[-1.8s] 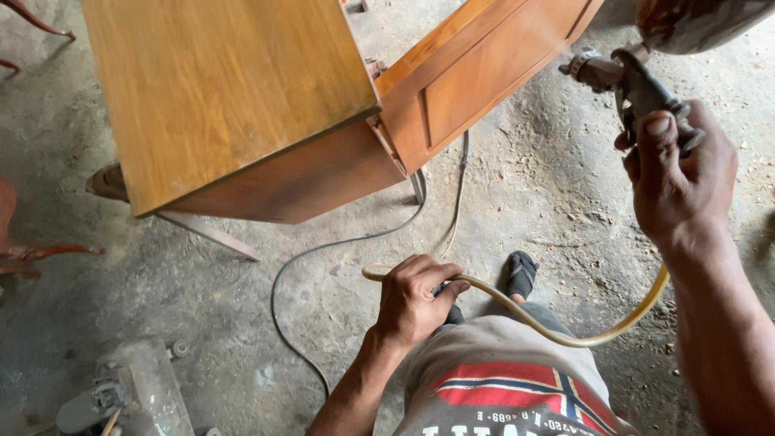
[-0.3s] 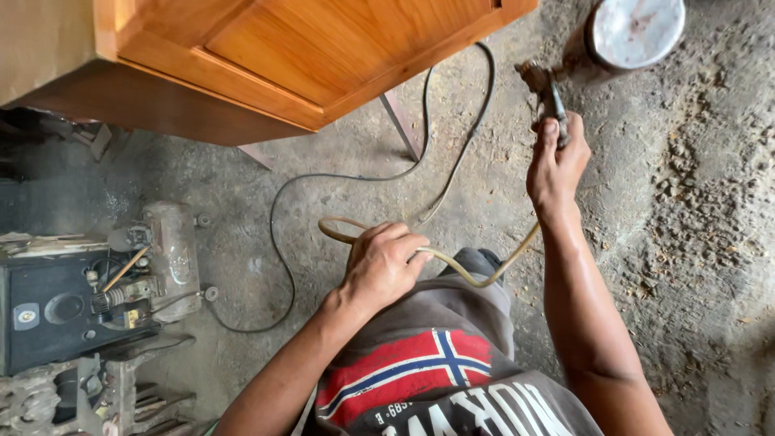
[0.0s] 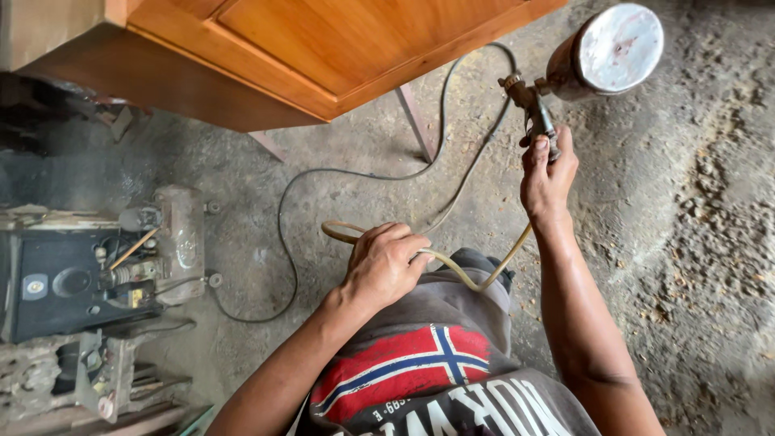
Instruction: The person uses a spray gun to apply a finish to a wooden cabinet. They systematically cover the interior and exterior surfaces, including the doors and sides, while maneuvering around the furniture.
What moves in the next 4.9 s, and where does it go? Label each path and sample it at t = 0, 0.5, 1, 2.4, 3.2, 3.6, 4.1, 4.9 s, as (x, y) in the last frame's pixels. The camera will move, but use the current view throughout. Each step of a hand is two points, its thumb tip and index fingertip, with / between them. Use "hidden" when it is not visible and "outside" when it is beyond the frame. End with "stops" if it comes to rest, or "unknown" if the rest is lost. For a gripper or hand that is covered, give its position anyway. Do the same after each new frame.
metal spray gun with paint cup: (547, 87) (430, 138) (437, 100) (397, 88) (354, 82) (310, 68) (385, 136) (536, 145)
long yellowish air hose: (458, 269) (432, 271) (411, 277) (389, 275) (384, 264) (361, 262) (417, 272) (428, 300)
left hand: (430, 257)/(426, 244) (414, 265)/(408, 255) (382, 265)/(375, 255) (384, 276)/(374, 268) (389, 263)/(383, 257) (363, 264)/(355, 258) (388, 270)/(382, 263) (398, 288)/(397, 280)
right hand: (542, 133)/(537, 138) (436, 172)/(446, 161) (435, 136)/(454, 141) (422, 162)/(435, 123) (380, 150)/(391, 119) (331, 123)/(365, 100) (396, 175)/(418, 156) (514, 198)/(545, 187)

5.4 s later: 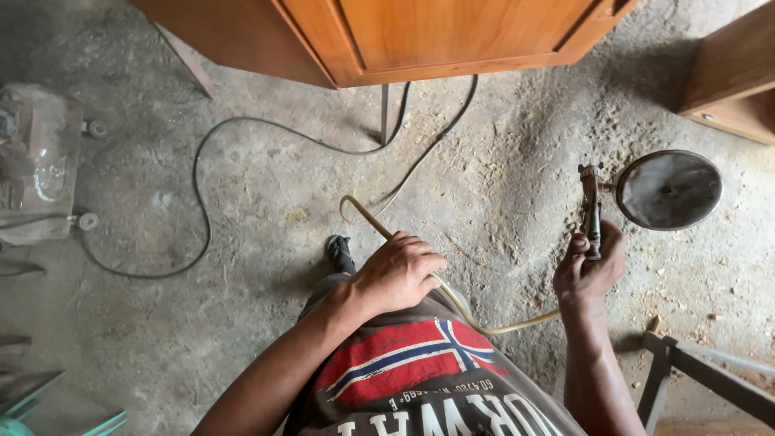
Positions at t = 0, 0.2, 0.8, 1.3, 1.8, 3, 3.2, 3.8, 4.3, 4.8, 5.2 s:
metal spray gun with paint cup: (612, 194) (601, 189) (768, 224) (628, 211) (625, 226) (602, 198) (584, 193) (664, 190) outside (735, 69) (684, 95)
long yellowish air hose: (453, 298) (464, 299) (501, 285) (499, 291) (495, 292) (475, 295) (484, 295) (471, 286) (557, 262) (719, 253) (740, 241)
left hand: (435, 280)/(438, 271) (451, 285)/(449, 275) (478, 278)/(479, 269) (480, 281)/(479, 275) (473, 280)/(475, 272) (462, 278)/(470, 263) (469, 282)/(476, 263) (460, 279)/(465, 254) (512, 250)/(505, 230) (717, 256)/(693, 242) (758, 242)/(734, 234)
right hand: (581, 242)/(592, 228) (585, 235)/(597, 225) (700, 289)/(709, 256) (606, 248)/(629, 222) (599, 261)/(622, 229) (579, 244)/(585, 229) (579, 243)/(589, 227) (643, 253)/(635, 221) outside/(767, 150) (765, 125)/(729, 99) (720, 137)/(697, 115)

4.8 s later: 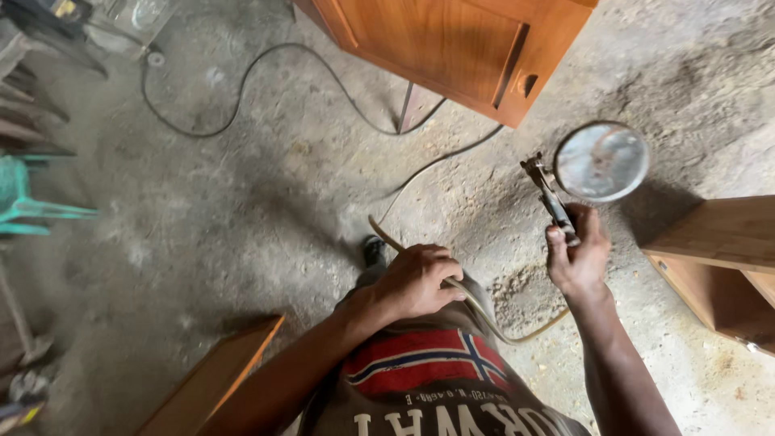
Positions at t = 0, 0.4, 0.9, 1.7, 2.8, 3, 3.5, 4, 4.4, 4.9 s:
metal spray gun with paint cup: (567, 182) (543, 188) (578, 215) (650, 197) outside (388, 20) (349, 44) (360, 42) (290, 119) (313, 98)
long yellowish air hose: (472, 300) (500, 307) (500, 316) (515, 319) (360, 273) (307, 244) (260, 215) (241, 164) (192, 133) (205, 109)
left hand: (463, 297)/(456, 280) (494, 304)/(485, 290) (490, 311)/(479, 299) (509, 318)/(498, 300) (354, 261)/(349, 236) (301, 230)/(295, 214) (240, 205)/(235, 189) (237, 152)/(236, 137) (199, 124)/(199, 111) (183, 81)/(184, 67)
right hand: (552, 228)/(566, 207) (540, 230)/(553, 213) (568, 252)/(591, 226) (644, 264)/(648, 232) (488, 32)/(499, 7) (382, 91)/(420, 74) (335, 85)/(364, 96) (335, 91)/(369, 102) (235, 152)/(292, 156) (284, 123)/(301, 138)

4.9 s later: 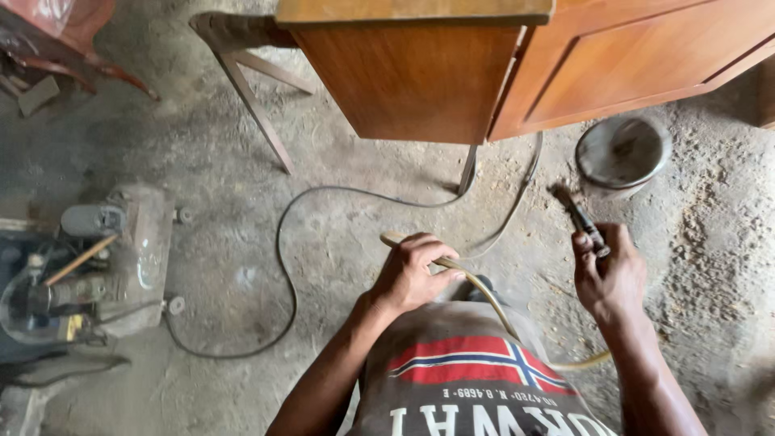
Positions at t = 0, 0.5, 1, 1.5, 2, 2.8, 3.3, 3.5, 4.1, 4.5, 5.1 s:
metal spray gun with paint cup: (593, 188) (536, 245) (506, 228) (508, 230) (519, 246) (486, 241) (480, 234) (462, 228) (451, 227) (399, 213) (385, 242)
long yellowish air hose: (482, 288) (368, 281) (387, 305) (409, 316) (419, 313) (428, 312) (424, 308) (428, 310) (403, 299) (374, 293) (305, 284)
left hand: (459, 275)/(452, 259) (360, 260)/(357, 246) (369, 288)/(367, 270) (393, 300)/(390, 283) (410, 302)/(405, 284) (411, 304)/(406, 285) (406, 300)/(398, 283) (407, 303)/(400, 288) (390, 290)/(383, 275) (359, 286)/(355, 270) (289, 266)/(291, 252)
right hand: (585, 235)/(599, 237) (480, 307)/(518, 280) (487, 265)/(500, 262) (493, 264)/(507, 263) (499, 294)/(515, 268) (478, 278)/(500, 261) (475, 270)/(498, 247) (463, 263)/(483, 246) (446, 262)/(467, 231) (402, 248)/(415, 231) (369, 275)/(380, 260)

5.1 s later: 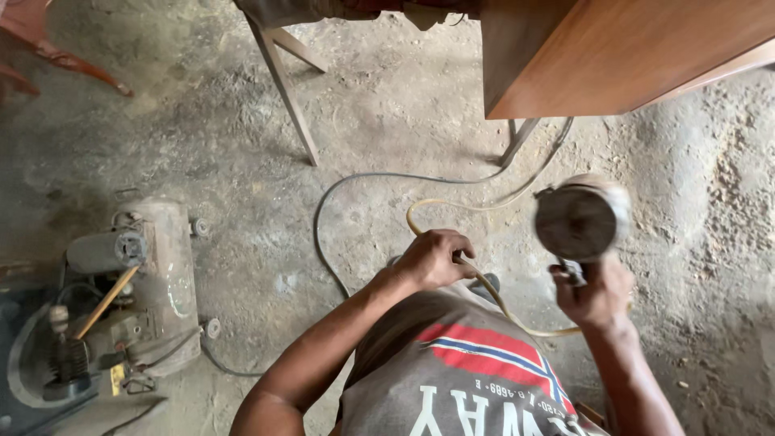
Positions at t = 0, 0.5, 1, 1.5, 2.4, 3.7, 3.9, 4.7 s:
metal spray gun with paint cup: (576, 230) (567, 239) (727, 261) (718, 218) outside (765, 200) (762, 195) outside
long yellowish air hose: (489, 288) (469, 283) (484, 270) (540, 264) (674, 237) (620, 245) (624, 251) (666, 258)
left hand: (475, 272)/(470, 257) (459, 273)/(459, 255) (462, 250)/(467, 231) (515, 242)/(518, 223) (616, 223)/(621, 202) (596, 219)/(598, 202) (607, 224)/(614, 205) (661, 234)/(664, 215)
right hand: (558, 267)/(576, 251) (545, 276)/(562, 262) (673, 294)/(682, 276) (683, 251)/(691, 246) outside (738, 240)/(738, 234) (738, 235)/(736, 233) outside

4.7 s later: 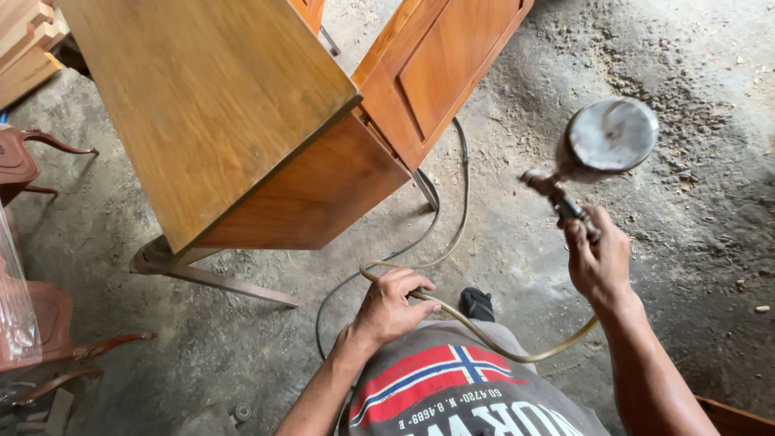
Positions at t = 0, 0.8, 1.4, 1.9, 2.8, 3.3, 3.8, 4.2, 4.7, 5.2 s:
metal spray gun with paint cup: (572, 172) outside outside hidden hidden (320, 310) outside (153, 405) (182, 299) (179, 361)
long yellowish air hose: (463, 319) (517, 299) (537, 280) (534, 258) (415, 327) (272, 424) outside outside (160, 322) (154, 367)
left hand: (436, 307)/(430, 290) (470, 285)/(461, 264) (488, 285)/(480, 273) (482, 280)/(474, 265) (401, 333)/(385, 309) (268, 402)/(254, 399) outside (233, 430)/(223, 435) (210, 340)/(213, 331) (236, 401)/(241, 402)
right hand: (573, 218)/(574, 219) (744, 17)/(692, 52) outside outside unknown

